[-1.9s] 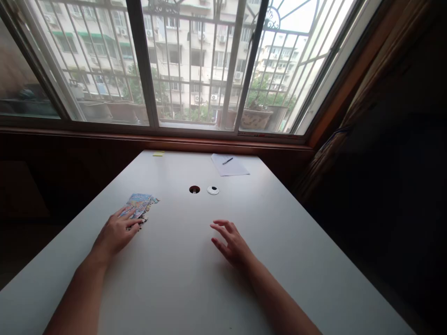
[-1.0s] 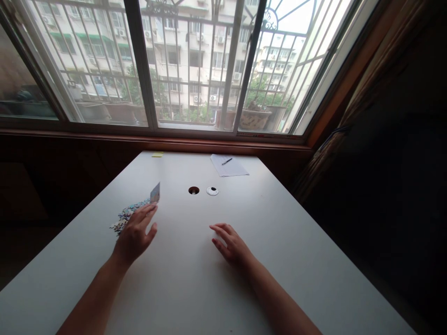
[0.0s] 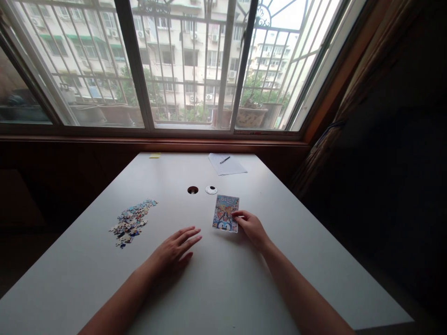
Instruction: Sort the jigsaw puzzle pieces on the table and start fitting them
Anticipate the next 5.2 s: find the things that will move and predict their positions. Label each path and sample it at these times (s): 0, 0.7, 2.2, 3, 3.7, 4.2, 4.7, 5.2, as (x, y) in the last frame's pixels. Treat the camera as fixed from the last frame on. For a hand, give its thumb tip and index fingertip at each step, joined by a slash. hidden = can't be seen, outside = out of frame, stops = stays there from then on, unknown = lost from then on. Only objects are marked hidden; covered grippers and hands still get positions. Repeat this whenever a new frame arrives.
colorful puzzle picture card: (226, 213) (231, 208) (233, 205) stops
left hand: (190, 252)/(204, 238) (189, 251)/(202, 239) (189, 251)/(201, 239) (189, 250)/(201, 239) (189, 250)/(201, 239) (189, 250)/(202, 240) (161, 215)/(167, 205) (129, 203)/(132, 198)
right hand: (235, 216)/(231, 215) (242, 208)/(241, 202) (243, 212)/(241, 206) (245, 211)/(242, 206) (245, 210)/(243, 205) (246, 208)/(244, 203) stops

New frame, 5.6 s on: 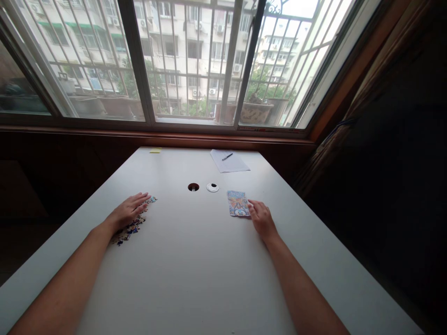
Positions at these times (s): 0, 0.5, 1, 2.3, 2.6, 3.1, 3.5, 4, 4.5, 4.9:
pile of jigsaw pieces: (133, 221) (144, 225) (167, 229) (188, 225) (188, 225) (195, 222) (191, 227) stops
left hand: (146, 206)/(151, 197) (158, 212)/(162, 201) (181, 215)/(185, 204) (134, 233)/(133, 219) (164, 231)/(161, 216) (200, 222)/(192, 204) (164, 199)/(165, 194) (161, 204)/(163, 200) (165, 206)/(167, 202) (164, 206)/(166, 202)

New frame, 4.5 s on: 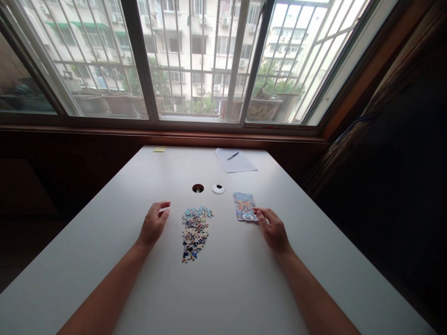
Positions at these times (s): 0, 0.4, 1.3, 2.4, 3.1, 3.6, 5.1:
left hand: (168, 209)/(170, 205) (167, 209)/(170, 205) (173, 211)/(177, 208) (184, 216)/(190, 216) (190, 227)/(195, 226) (193, 231)/(197, 229) (183, 219)/(190, 223)
right hand: (259, 212)/(253, 210) (259, 213)/(252, 210) (231, 225)/(226, 225) (214, 227)/(212, 230) (215, 228)/(212, 227) (206, 243)/(200, 237) (211, 239)/(207, 238)

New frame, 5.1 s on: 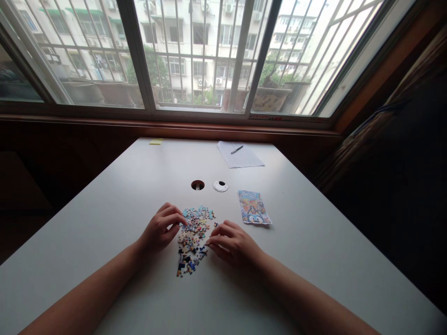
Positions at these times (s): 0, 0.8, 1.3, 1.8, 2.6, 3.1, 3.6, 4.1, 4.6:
left hand: (178, 221)/(187, 227) (182, 227)/(191, 229) (188, 239)/(192, 235) (190, 239)/(191, 236) (185, 237)/(188, 235) (186, 242)/(188, 242) (186, 244)/(193, 236) (187, 242)/(195, 239) (182, 225)/(186, 225)
right hand: (212, 247)/(207, 245) (222, 223)/(223, 228) (212, 253)/(208, 247) (212, 250)/(213, 246) (222, 229)/(222, 231) (223, 227)/(220, 228) (222, 229)/(219, 230) stops

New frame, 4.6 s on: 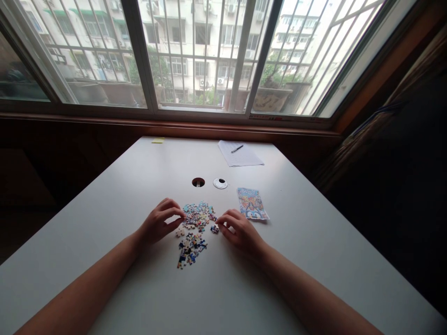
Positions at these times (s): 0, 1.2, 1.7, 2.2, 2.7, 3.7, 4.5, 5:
left hand: (183, 219)/(186, 219) (181, 216)/(179, 218) (180, 225)/(181, 225) (184, 236)/(187, 228) (182, 229)/(182, 230) (182, 239)/(183, 235) (184, 231)/(186, 233) (182, 223)/(186, 223)

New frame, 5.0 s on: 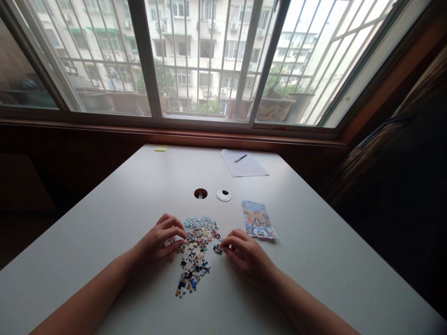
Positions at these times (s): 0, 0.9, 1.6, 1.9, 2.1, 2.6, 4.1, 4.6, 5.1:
left hand: (183, 241)/(187, 241) (178, 250)/(182, 250) (168, 259)/(177, 253) (166, 260)/(176, 257) (168, 258)/(174, 257) (171, 255)/(173, 256) (186, 268)/(192, 267) (186, 266)/(189, 265) (187, 264)/(188, 264)
right hand: (226, 248)/(221, 250) (226, 247)/(220, 247) (225, 248)/(221, 248) (225, 248)/(221, 249) (225, 248)/(221, 249) (225, 248)/(220, 249) (214, 272)/(202, 266) (214, 268)/(208, 263) (213, 270)/(210, 263)

